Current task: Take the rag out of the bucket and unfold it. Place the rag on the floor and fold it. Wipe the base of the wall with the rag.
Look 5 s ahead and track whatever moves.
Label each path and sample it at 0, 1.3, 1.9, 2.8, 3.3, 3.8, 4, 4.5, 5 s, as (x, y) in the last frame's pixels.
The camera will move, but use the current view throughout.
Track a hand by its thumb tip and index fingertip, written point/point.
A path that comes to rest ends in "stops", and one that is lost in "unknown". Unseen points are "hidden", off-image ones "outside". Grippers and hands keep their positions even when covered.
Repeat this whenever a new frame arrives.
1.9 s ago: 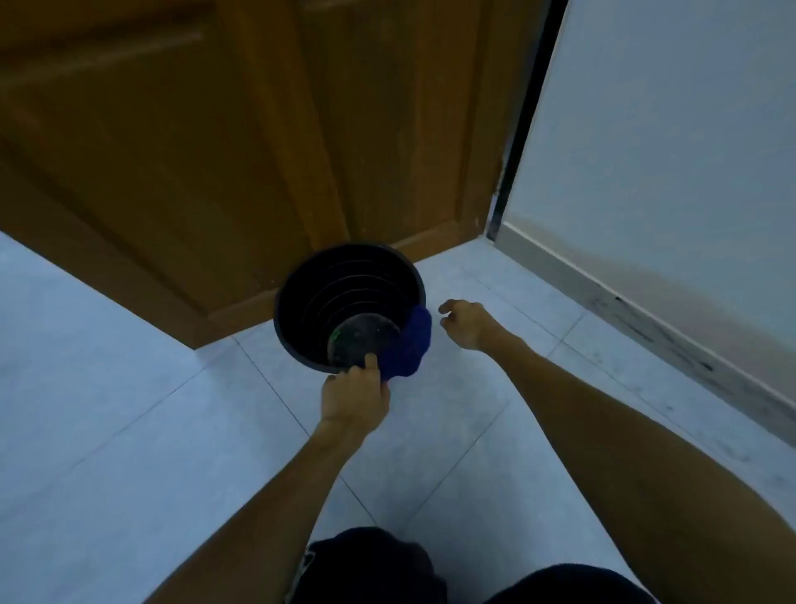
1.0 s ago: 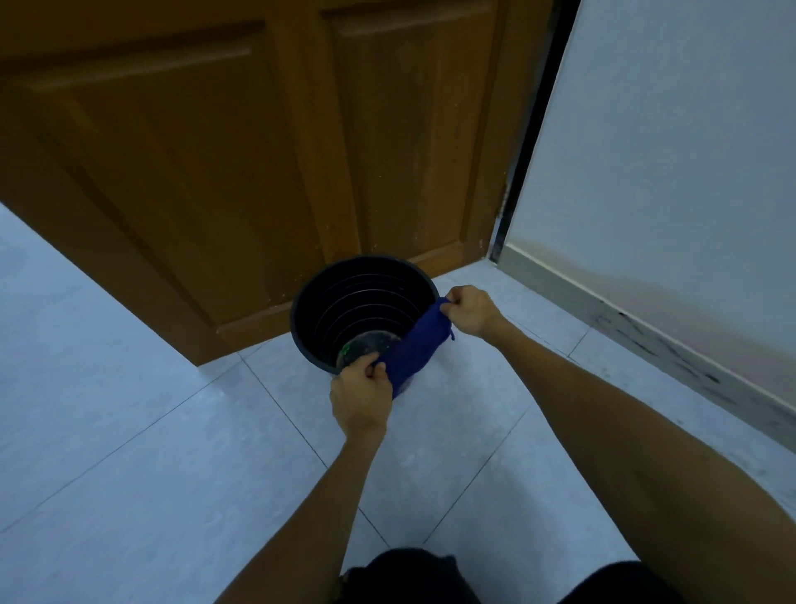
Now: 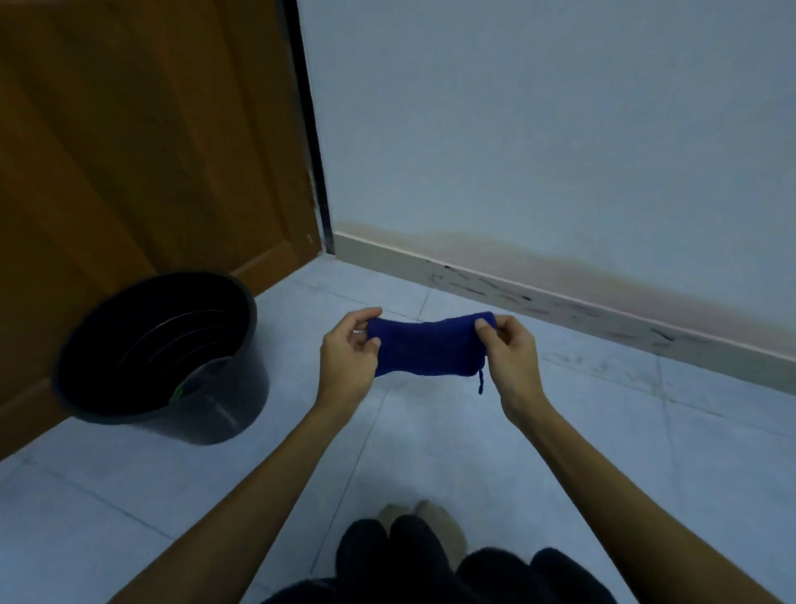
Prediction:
blue rag: (429, 346) (442, 387) (433, 383) (443, 278) (503, 271) (462, 272) (513, 286) (467, 279) (503, 287)
left hand: (375, 343)/(377, 309) (405, 376)/(398, 362) (407, 381)/(401, 363) (415, 340)/(403, 329) (422, 350)/(407, 333) (426, 351)/(405, 329) (428, 361)/(406, 336) stops
right hand: (486, 324)/(480, 326) (472, 383)/(492, 369) (432, 402)/(435, 370) (444, 286)/(432, 268) (520, 277)/(491, 276) (469, 286)/(443, 281) (523, 294)/(494, 294) (476, 288)/(449, 288) (511, 293)/(481, 294)

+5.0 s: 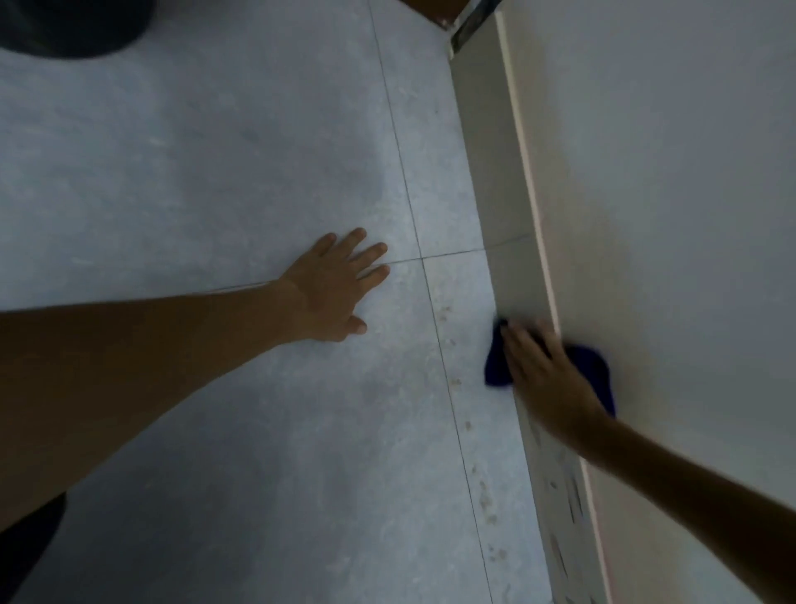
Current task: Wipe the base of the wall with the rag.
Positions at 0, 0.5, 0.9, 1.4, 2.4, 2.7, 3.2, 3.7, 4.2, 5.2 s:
blue rag: (550, 364) (546, 355) (545, 344) (572, 452) (597, 521) outside (591, 561) outside outside (579, 586)
left hand: (367, 320)/(386, 258) (365, 321)/(386, 257) (369, 318)/(388, 259) (409, 411)/(411, 345) (370, 579)/(387, 498) (373, 581)/(392, 503) (372, 576)/(388, 495) (377, 579)/(387, 493) (382, 579)/(388, 496) (386, 584)/(391, 497)
right hand: (543, 376)/(518, 332) (537, 375)/(519, 327) (529, 353)/(523, 308) (565, 464)/(556, 415) (578, 524)/(572, 483) outside (577, 568)/(570, 529) outside/(577, 601) outside/(570, 593) (562, 582)/(548, 544)

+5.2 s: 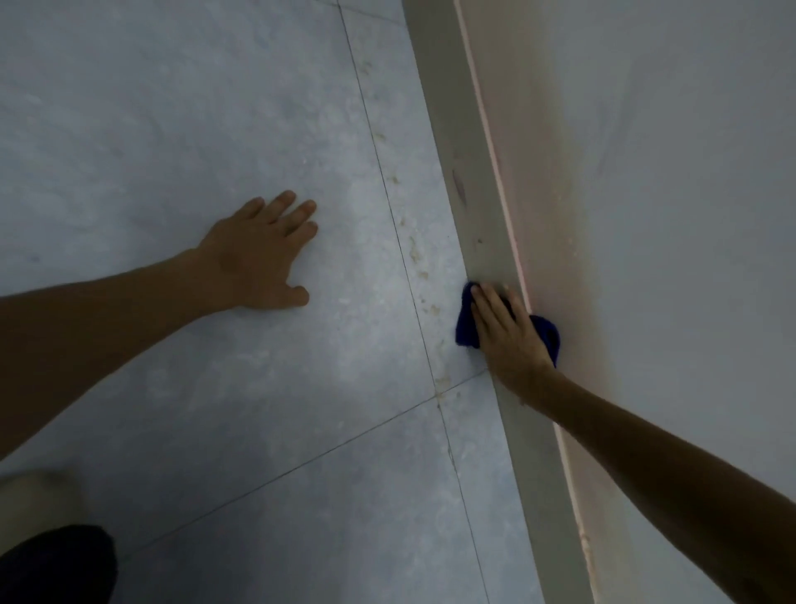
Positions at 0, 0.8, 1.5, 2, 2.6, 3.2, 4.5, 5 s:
blue rag: (507, 326) (480, 215) (467, 149) (438, 28) (442, 4) (465, 116) (518, 354) (502, 300)
left hand: (311, 289)/(314, 213) (310, 283)/(311, 217) (287, 177)/(257, 106) (286, 158)/(246, 91) (282, 151)/(243, 86) (285, 153)/(244, 82) (309, 284)/(322, 216) (311, 299)/(321, 233)
right hand: (493, 332)/(478, 292) (470, 231)/(451, 190) (451, 167)/(436, 129) (423, 50)/(413, 15) (427, 32)/outside (452, 136)/(438, 98) (510, 364)/(484, 330) (491, 312)/(471, 279)

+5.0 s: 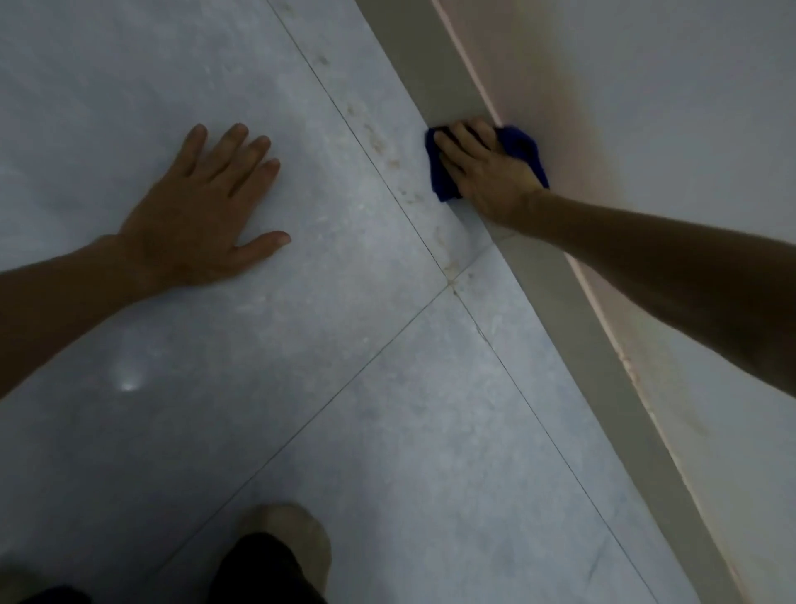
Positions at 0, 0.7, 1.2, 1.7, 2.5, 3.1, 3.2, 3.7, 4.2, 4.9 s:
blue rag: (486, 161) (517, 218) (524, 237) (593, 352) (616, 391) (498, 169) (470, 115) outside outside (430, 50)
left hand: (283, 227)/(262, 149) (359, 307)/(361, 238) (376, 323)/(374, 256) (392, 387)/(407, 326) (393, 380)/(408, 325) (312, 208)/(290, 142) (276, 153)/(238, 81) (246, 77)/outside (254, 96)/(182, 25) (255, 116)/(194, 33)
right hand: (478, 179)/(446, 151) (517, 236)/(475, 205) (524, 245)/(492, 220) (595, 356)/(560, 328) (618, 394)/(589, 365) (497, 187)/(474, 138) (467, 139)/(443, 87) outside outside (427, 69)/(392, 28)

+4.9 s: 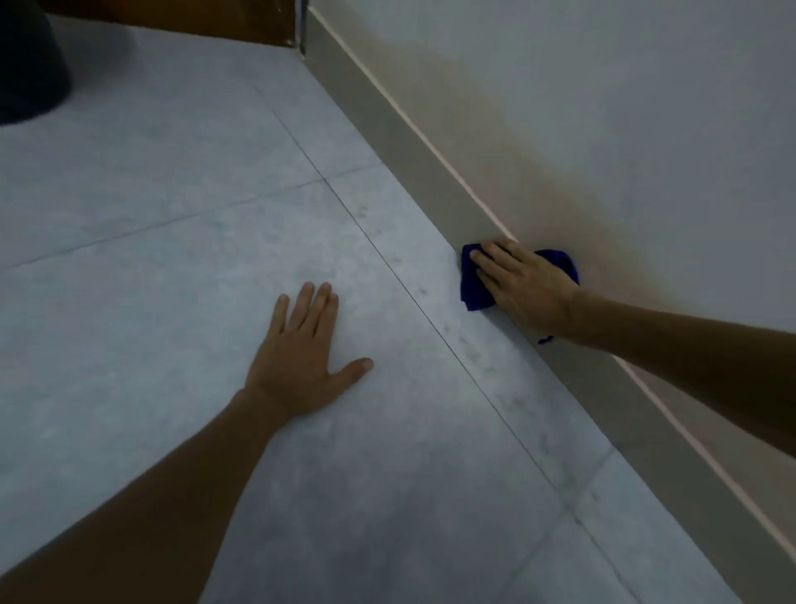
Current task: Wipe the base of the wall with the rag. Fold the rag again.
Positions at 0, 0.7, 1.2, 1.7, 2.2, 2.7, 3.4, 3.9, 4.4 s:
blue rag: (517, 275) (755, 558) outside outside outside outside outside outside outside
left hand: (369, 356)/(331, 294) outside outside outside outside outside outside outside outside

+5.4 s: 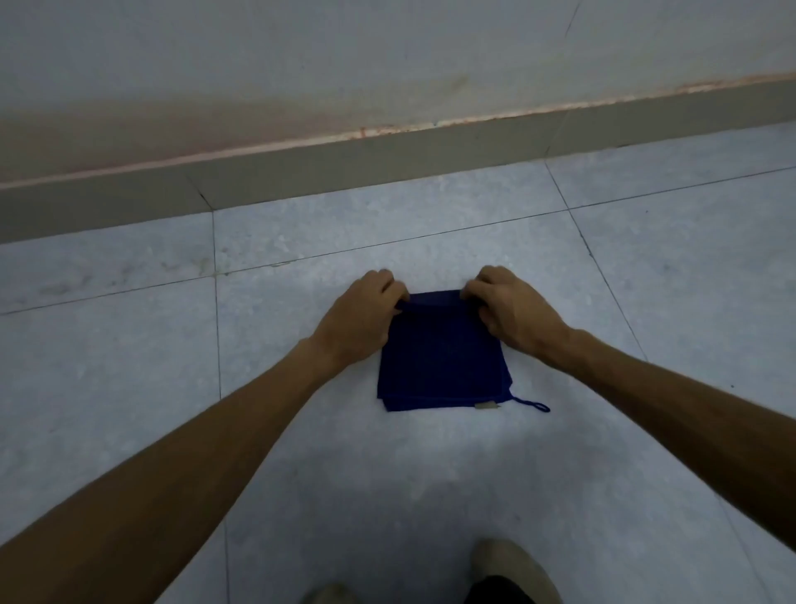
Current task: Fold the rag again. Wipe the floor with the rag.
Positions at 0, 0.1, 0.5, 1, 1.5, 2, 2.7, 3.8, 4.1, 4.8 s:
blue rag: (443, 351) (442, 355) (441, 355) (442, 358) (444, 355) (445, 350) (245, 283) (53, 305) (92, 285) (92, 358)
left hand: (392, 306)/(396, 304) (388, 328)/(396, 323) (391, 362)/(397, 344) (387, 364)/(395, 350) (415, 435)/(400, 382) (272, 426)/(244, 391) (116, 407)/(75, 396) outside outside outside
right hand: (482, 301)/(467, 295) (484, 322)/(467, 312) (470, 364)/(464, 342) (477, 358)/(472, 346) (429, 327)/(489, 329) (400, 307)/(480, 323) (206, 268)/(228, 239) outside/(21, 269) (37, 287)/(68, 243) (57, 381)/(57, 328)

